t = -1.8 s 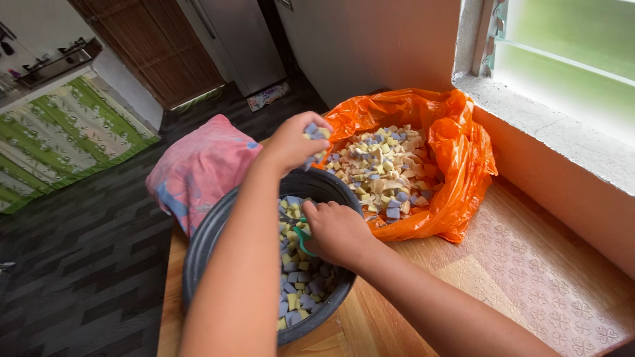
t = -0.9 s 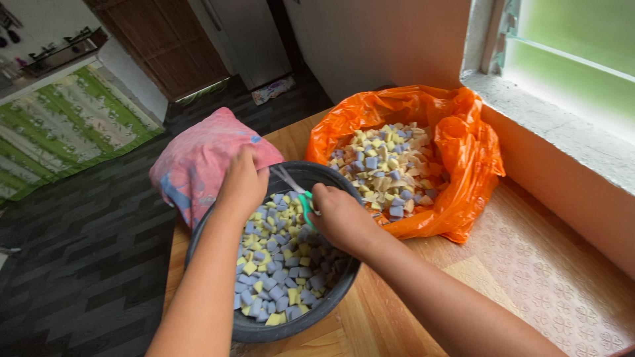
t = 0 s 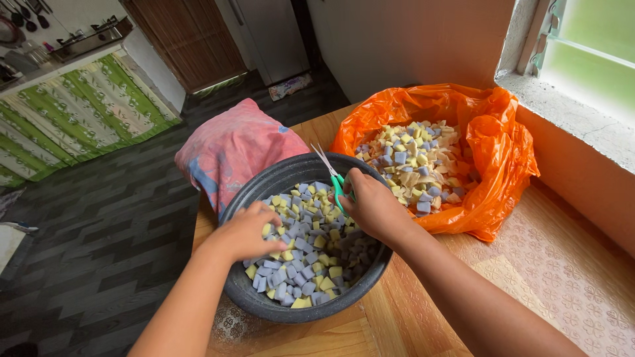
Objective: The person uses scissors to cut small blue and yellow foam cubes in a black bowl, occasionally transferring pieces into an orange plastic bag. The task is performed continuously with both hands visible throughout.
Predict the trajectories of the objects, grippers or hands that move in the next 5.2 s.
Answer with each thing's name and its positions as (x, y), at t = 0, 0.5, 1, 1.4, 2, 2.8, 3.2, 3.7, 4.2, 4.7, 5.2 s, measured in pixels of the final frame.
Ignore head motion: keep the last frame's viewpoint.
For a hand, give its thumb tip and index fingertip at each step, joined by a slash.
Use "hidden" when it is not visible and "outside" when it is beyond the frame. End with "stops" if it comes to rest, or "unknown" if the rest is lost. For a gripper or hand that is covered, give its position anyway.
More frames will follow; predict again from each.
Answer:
green-handled scissors: (335, 178) (333, 180) (330, 197) (328, 216) (325, 216) (327, 211) (312, 187) (375, 145) (386, 150) (374, 137) (271, 204)
handful of foam cubes: hidden (306, 214) (259, 191) (344, 124) hidden hidden hidden hidden hidden hidden hidden
left hand: (279, 251)/(279, 225) (302, 233)/(310, 212) (268, 184)/(267, 173) (356, 126)/(349, 116) (433, 152)/(434, 145) (413, 181)/(416, 156) (423, 138)/(423, 113) (322, 224)/(311, 197) (332, 247)/(326, 219) (321, 264)/(308, 219) (273, 202)/(289, 203)
right hand: (337, 198)/(351, 190) (336, 202)/(350, 191) (336, 211)/(348, 198) (340, 229)/(346, 211) (335, 228)/(345, 214) (336, 231)/(337, 199) (336, 216)/(338, 186) (376, 172)/(395, 152) (391, 167)/(398, 144) (383, 163)/(391, 132) (294, 246)/(291, 223)

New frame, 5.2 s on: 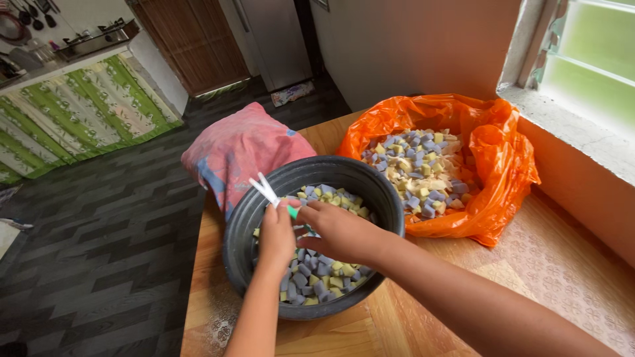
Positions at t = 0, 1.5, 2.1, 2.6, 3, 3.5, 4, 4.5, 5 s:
green-handled scissors: (282, 205) (253, 228) (239, 225) (243, 225) stops
handful of foam cubes: hidden hidden hidden hidden (332, 236) (323, 193) (386, 153) hidden hidden
left hand: (283, 204)/(298, 205) (258, 222)/(251, 217) (247, 223)/(237, 219) (251, 223)/(240, 218) (253, 223)/(241, 219) stops
right hand: (304, 246)/(302, 224) (404, 178)/(395, 161) (298, 246)/(284, 208) (329, 234)/(316, 228) (349, 259)/(322, 232) (327, 208)/(313, 194) (391, 160)/(385, 141) (397, 187)/(390, 168) (411, 203)/(396, 179)

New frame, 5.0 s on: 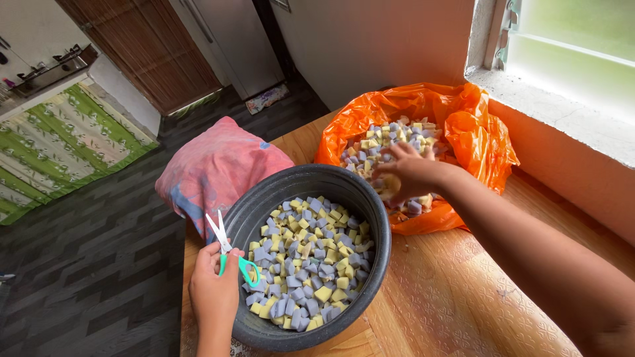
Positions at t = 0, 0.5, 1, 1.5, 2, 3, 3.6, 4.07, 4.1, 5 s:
right hand: (395, 203)/(377, 181) (387, 183)/(377, 174) (378, 228)/(366, 213) (380, 188)/(376, 178) (305, 241)/(296, 205) (319, 182)/(316, 172) (375, 163)/(368, 136) (344, 265)/(317, 227) (347, 271)/(316, 232) (291, 269)/(272, 240)

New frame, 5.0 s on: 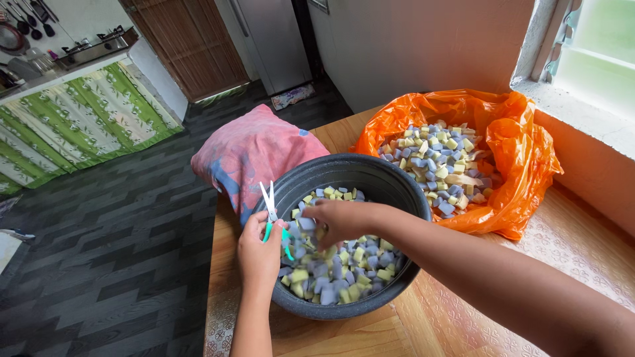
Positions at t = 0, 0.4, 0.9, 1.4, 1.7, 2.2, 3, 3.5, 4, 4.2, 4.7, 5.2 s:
green-handled scissors: (275, 222) (265, 219) (267, 220) (268, 221) (268, 221) (269, 223) (267, 219) (273, 213) (289, 188) (299, 178) (325, 184) (325, 196)
handful of foam cubes: hidden hidden hidden (341, 244) (324, 227) (382, 141) hidden hidden hidden hidden hidden hidden
left hand: (281, 223)/(272, 214) (269, 219)/(264, 214) (272, 220)/(264, 214) (274, 219)/(267, 214) (274, 222)/(267, 215) (275, 221)/(268, 216) (274, 221)/(266, 216) (279, 213)/(274, 205) (295, 187)/(290, 180) (280, 184)/(293, 182) (283, 230)/(281, 228) (291, 224)/(287, 222)
right hand: (326, 252)/(308, 223) (301, 269)/(282, 231) (331, 221)/(312, 211) (354, 271)/(333, 248) (336, 241)/(324, 237) (377, 158)/(373, 145) (434, 160)/(423, 147) (388, 142)/(403, 145) (304, 218)/(316, 207) (313, 210)/(327, 203) (334, 203)/(341, 206) (333, 214)/(344, 209)

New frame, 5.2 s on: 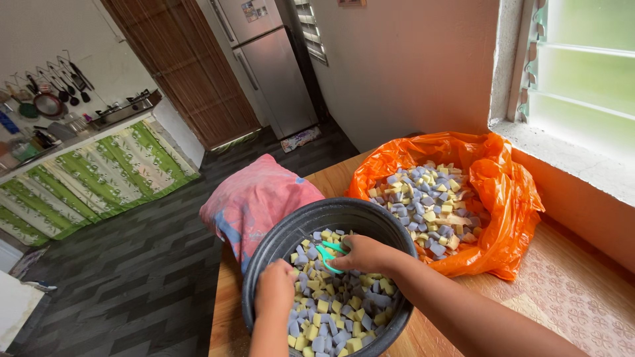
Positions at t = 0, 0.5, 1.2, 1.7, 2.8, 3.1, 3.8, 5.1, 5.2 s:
green-handled scissors: (321, 247) (317, 267) (312, 266) (311, 276) (322, 246) (320, 245) (319, 260) stops
yellow foam cube: hidden (281, 263) (297, 262) hidden hidden hidden hidden hidden hidden
left hand: (291, 274)/(288, 273) (275, 258)/(273, 253) (287, 261)/(290, 258) (289, 269)/(291, 270) (319, 295)/(312, 294) (288, 248)/(288, 245) (293, 248)/(281, 243) (298, 251)/(272, 239) (300, 251)/(272, 240)
right hand: (329, 265)/(341, 258) (330, 293)/(340, 281) (324, 302)/(342, 276) (324, 298)/(344, 281) (329, 267)/(346, 263) (327, 264)/(345, 262) (327, 286)/(350, 268) (330, 277)/(345, 265) (331, 276)/(344, 266)

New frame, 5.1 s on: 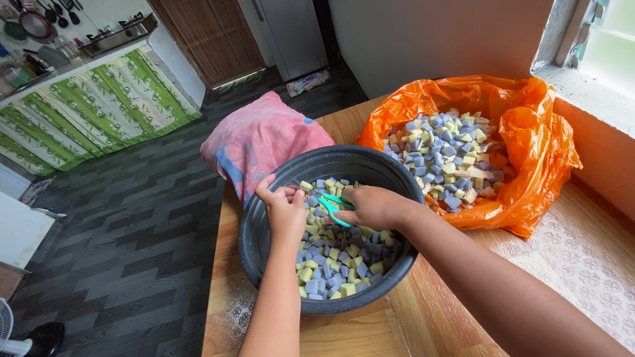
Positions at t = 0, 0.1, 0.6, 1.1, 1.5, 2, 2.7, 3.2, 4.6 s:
green-handled scissors: (321, 197) (322, 197) (329, 180) (327, 179) (326, 187) (328, 193) stops
left hand: (301, 192)/(274, 178) (302, 192)/(274, 179) (312, 213)/(309, 205) (297, 214)/(295, 209) (300, 205)/(301, 201) (308, 219)/(303, 206) (298, 181)/(295, 170) (306, 187)/(294, 171) (295, 207)/(298, 207)
right hand: (332, 218)/(349, 208) (333, 218)/(348, 208) (335, 199)/(354, 196) (334, 200)/(353, 197) (335, 207)/(351, 200) (337, 212)/(354, 204) (335, 217)/(356, 197) (333, 219)/(357, 198) (337, 214)/(355, 207)

